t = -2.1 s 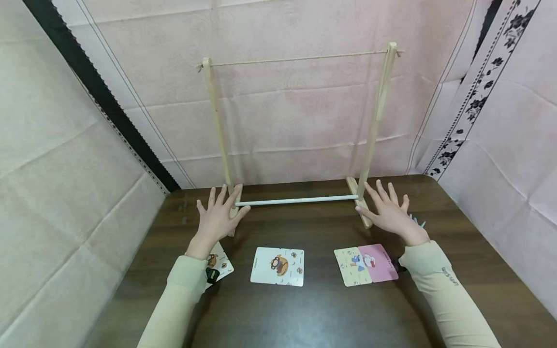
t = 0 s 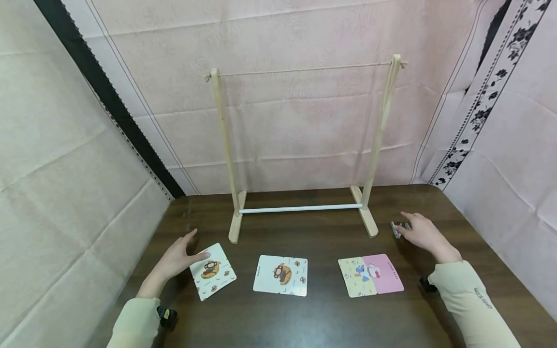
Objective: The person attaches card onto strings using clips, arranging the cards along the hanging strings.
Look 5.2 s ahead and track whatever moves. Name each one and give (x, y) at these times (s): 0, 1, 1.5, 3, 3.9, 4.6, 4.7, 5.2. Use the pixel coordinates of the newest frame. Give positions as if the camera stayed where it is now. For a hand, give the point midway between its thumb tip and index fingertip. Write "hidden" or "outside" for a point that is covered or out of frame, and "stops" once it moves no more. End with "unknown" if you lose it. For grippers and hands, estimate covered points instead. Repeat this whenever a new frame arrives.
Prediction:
white card with monkey cartoon: (212, 272) (212, 272) (214, 270) (212, 272) (213, 266) (213, 260) (212, 259) (211, 253)
left hand: (201, 242) (205, 255) (206, 255) (206, 258) (207, 251) (205, 243) (205, 242) (204, 235)

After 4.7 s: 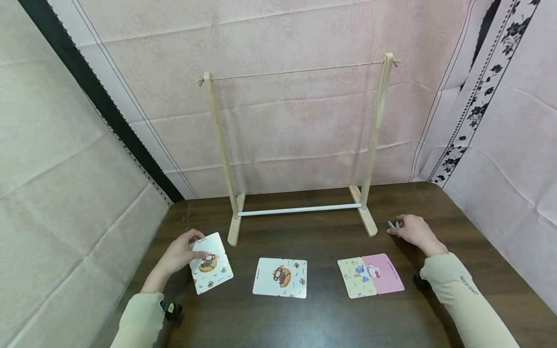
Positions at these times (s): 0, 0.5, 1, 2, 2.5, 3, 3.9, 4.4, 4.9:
white card with monkey cartoon: (210, 263) (208, 256) (206, 253) (204, 242) (199, 235) (200, 225) (201, 204) (205, 192) (214, 181)
left hand: (204, 245) (203, 239) (201, 235) (195, 224) (195, 218) (195, 210) (197, 192) (201, 180) (208, 170)
right hand: (391, 227) (392, 226) (392, 227) (394, 226) (394, 225) (393, 223) (392, 219) (394, 215) (395, 214)

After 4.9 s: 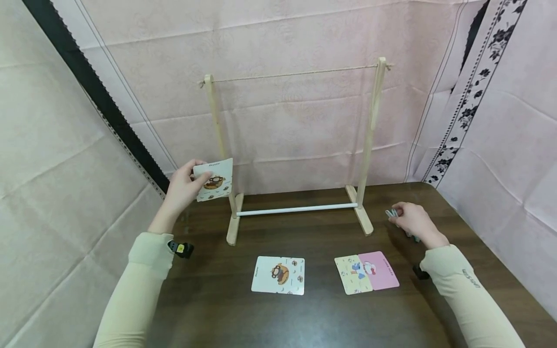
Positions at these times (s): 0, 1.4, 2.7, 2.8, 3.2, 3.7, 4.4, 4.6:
white card with monkey cartoon: (214, 180) (240, 159) (272, 134) (274, 132) (280, 128) (286, 121) (286, 116) (285, 116)
gray plastic clip: (392, 214) (378, 206) (379, 200) stops
left hand: (209, 169) (233, 147) (262, 119) (264, 116) (272, 111) (278, 102) (278, 95) (276, 96)
right hand: (390, 212) (376, 205) (376, 200) stops

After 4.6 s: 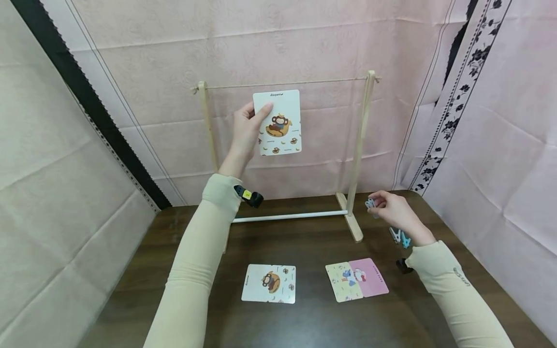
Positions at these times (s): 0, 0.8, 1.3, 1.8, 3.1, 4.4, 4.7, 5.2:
gray plastic clip: (371, 204) (376, 201) (384, 186) (383, 173) (393, 123) (392, 78) (385, 66) (376, 53)
right hand: (367, 204) (373, 200) (379, 187) (379, 173) (389, 123) (392, 72) (385, 59) (380, 41)

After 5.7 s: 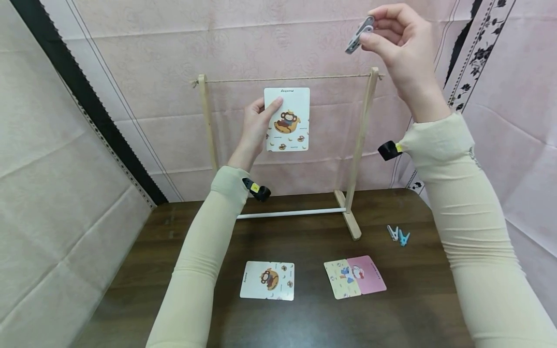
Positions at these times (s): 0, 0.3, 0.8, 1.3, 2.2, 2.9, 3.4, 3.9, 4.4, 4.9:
gray plastic clip: (359, 36) (351, 29) (339, 22) (331, 21) (317, 38) (309, 49) (306, 56) (299, 60) (296, 64) (293, 68)
right hand: (363, 28) (355, 22) (346, 8) (338, 5) (319, 23) (309, 37) (305, 44) (297, 47) (293, 53) (291, 56)

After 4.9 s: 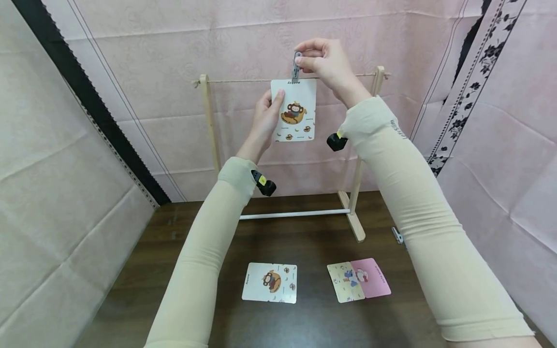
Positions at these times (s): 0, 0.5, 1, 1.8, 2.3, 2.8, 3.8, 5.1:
left hand: (283, 89) (284, 90) (284, 90) (284, 91) (284, 90) (284, 90) (283, 99) (287, 103)

